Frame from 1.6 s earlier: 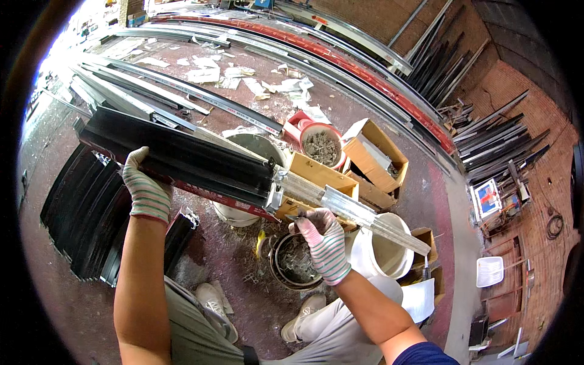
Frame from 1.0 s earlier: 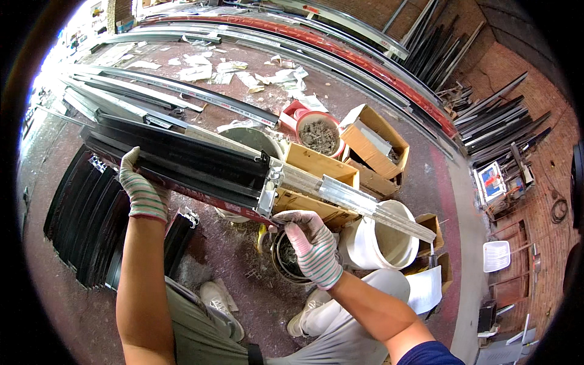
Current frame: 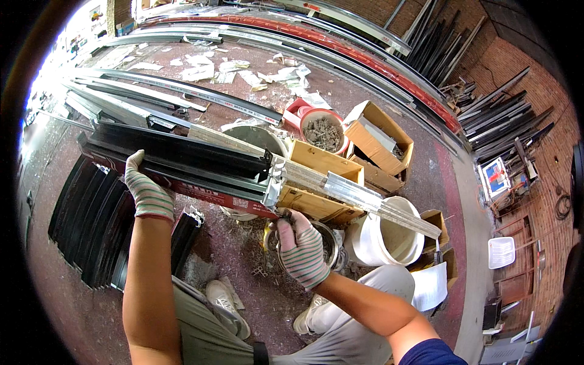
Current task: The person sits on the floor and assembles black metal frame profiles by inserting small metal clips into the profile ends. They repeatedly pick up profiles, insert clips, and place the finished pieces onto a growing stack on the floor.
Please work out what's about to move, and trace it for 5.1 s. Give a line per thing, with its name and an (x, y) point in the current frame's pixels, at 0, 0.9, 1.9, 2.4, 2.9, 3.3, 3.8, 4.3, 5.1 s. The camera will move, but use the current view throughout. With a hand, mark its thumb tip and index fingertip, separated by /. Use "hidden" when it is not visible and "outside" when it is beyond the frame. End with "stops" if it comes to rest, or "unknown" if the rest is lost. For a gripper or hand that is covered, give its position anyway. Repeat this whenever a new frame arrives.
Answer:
black metal profile with red label: (181, 171) (172, 166) (82, 337) outside outside outside outside stops
black metal profile with red label: (185, 237) (185, 237) (185, 237) (185, 237) (185, 237) (185, 237) (185, 237) (176, 263) (89, 313)
right hand: (278, 223)/(281, 216) (280, 206)/(283, 197) (363, 183)/(363, 176) (337, 176)/(336, 172) (342, 187)/(345, 182) (355, 200)/(356, 194) (362, 225)/(362, 216) (356, 240)/(356, 230) (341, 239)/(341, 226)

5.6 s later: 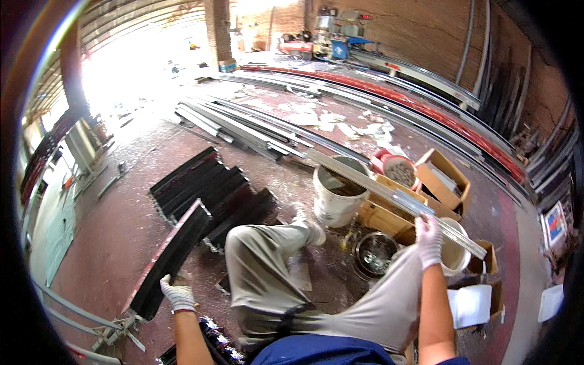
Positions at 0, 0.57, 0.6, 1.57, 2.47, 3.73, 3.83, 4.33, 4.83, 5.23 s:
black metal profile with red label: (168, 259) (150, 257) (149, 257) (199, 247) (309, 249) (326, 253) stops
left hand: (168, 273)/(175, 269) (132, 253)/(136, 248) (132, 254)/(135, 249) (183, 248)/(162, 237) (299, 264)/(297, 259) (311, 262)/(313, 262) stops
right hand: (422, 220)/(422, 216) (482, 224)/(483, 221) (482, 224)/(483, 221) (285, 249)/(283, 214) (383, 255)/(385, 254) (387, 264)/(389, 258) (388, 264)/(390, 258) (389, 264)/(390, 257) (389, 266)/(387, 259) (382, 269)/(381, 261)

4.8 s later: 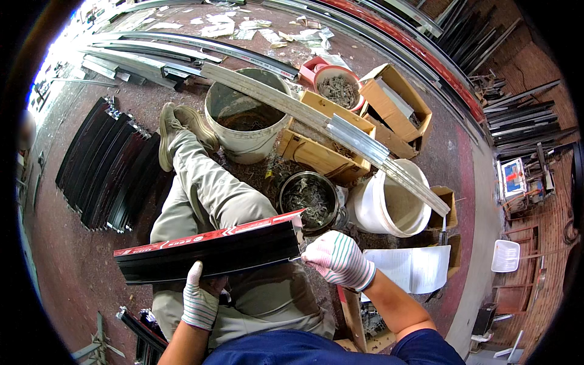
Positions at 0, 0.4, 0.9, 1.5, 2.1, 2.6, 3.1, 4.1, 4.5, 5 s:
silver metal corner connector: hidden hidden (381, 157) (384, 157) (386, 159) (388, 161) (374, 186) (327, 244) (322, 241) (320, 242)
left hand: (197, 263)/(207, 257) (196, 261)/(207, 254) (195, 261)/(207, 255) (196, 260)/(207, 252) (194, 259)/(204, 251) (196, 259)/(206, 255) (198, 261)/(206, 255) (208, 262)/(215, 255) stops
right hand: (312, 261)/(307, 257) (302, 267)/(297, 259) (378, 170)/(392, 149) (381, 167)/(393, 152) (381, 169)/(392, 152) (383, 170)/(395, 154) (374, 200)/(379, 184) (330, 253)/(329, 235) (326, 251)/(322, 235) (327, 249)/(323, 235)

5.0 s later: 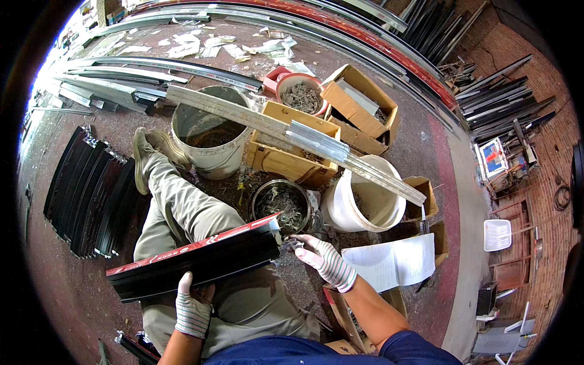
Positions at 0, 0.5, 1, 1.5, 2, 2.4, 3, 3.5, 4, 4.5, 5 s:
silver metal corner connector: (289, 245) (290, 248) (289, 252) (291, 256) (290, 254) (289, 254) (287, 251) (287, 251) (286, 253) stops
silver metal corner connector: hidden hidden hidden (291, 133) (334, 134) (299, 219) (288, 225) (285, 224) (283, 225) (277, 227) (279, 237)
right hand: (296, 251)/(292, 238) (298, 259)/(305, 229) (319, 204)/(320, 183) (289, 140)/(294, 115) (330, 136)/(343, 115) (313, 222)/(312, 200) (298, 231)/(301, 205) (293, 232)/(292, 199) (291, 234)/(300, 197) (282, 234)/(286, 201) (285, 225)/(288, 215)

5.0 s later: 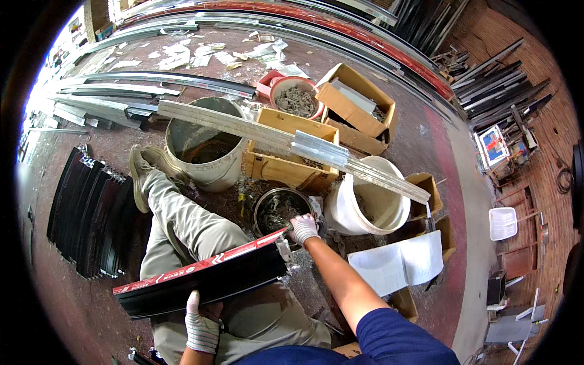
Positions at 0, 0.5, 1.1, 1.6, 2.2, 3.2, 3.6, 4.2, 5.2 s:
black metal profile with red label: (203, 278) (203, 280) (204, 277) (203, 277) (204, 280) (213, 263) (214, 259) (211, 257) (212, 254)
silver metal corner connector: (285, 249) (289, 252) (285, 249) (282, 247) (286, 248) (258, 240) (253, 237) (249, 234) (250, 230)
small metal clip: hidden hidden (298, 219) (302, 220) (307, 225) (267, 216) (265, 216) (263, 218) (259, 219)
left hand: (194, 293)/(201, 283) (196, 295)/(200, 283) (194, 292)/(204, 285) (193, 291)/(205, 283) (218, 317)/(186, 283) (191, 310)/(173, 267) (194, 313)/(176, 265) (189, 308)/(176, 265) (188, 306)/(180, 269)
right hand: (290, 233)/(293, 223) (295, 231)/(293, 226) (296, 221)/(298, 221) (309, 215)/(311, 216) (310, 222)/(309, 216) (276, 217)/(268, 215) (272, 218)/(264, 217) (269, 223)/(269, 220) (261, 232)/(268, 228)

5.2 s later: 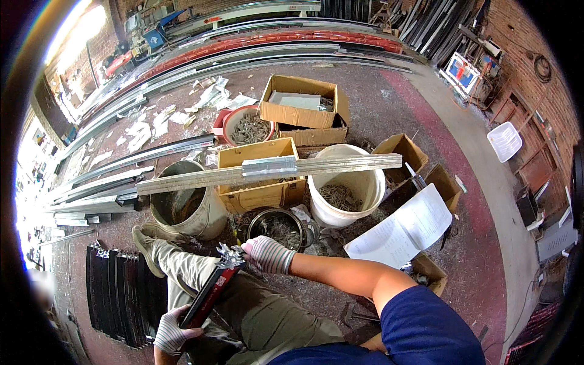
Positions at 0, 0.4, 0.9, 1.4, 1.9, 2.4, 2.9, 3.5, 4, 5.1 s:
black metal profile with red label: (211, 289) (218, 291) (222, 312) (85, 329) (120, 337) (213, 324) (222, 317) (212, 333) (212, 328) (221, 316)
silver metal corner connector: (234, 260) (243, 262) (259, 267) hidden hidden hidden hidden hidden hidden hidden
left hand: (203, 334)/(192, 309) (215, 335)/(198, 307) (215, 324)/(205, 312) (82, 338)/(83, 337) outside/(111, 358) (197, 348)/(217, 343) (201, 323)/(194, 327) (205, 317)/(199, 325) stops
right hand: (244, 259)/(249, 253) (245, 256)/(243, 246) (299, 273)/(302, 261) (296, 263)/(294, 252) (229, 311)/(215, 294) (237, 329)/(229, 319) (257, 244)/(255, 243) (297, 246)/(302, 244) (291, 237)/(292, 231) (253, 249)/(248, 241)

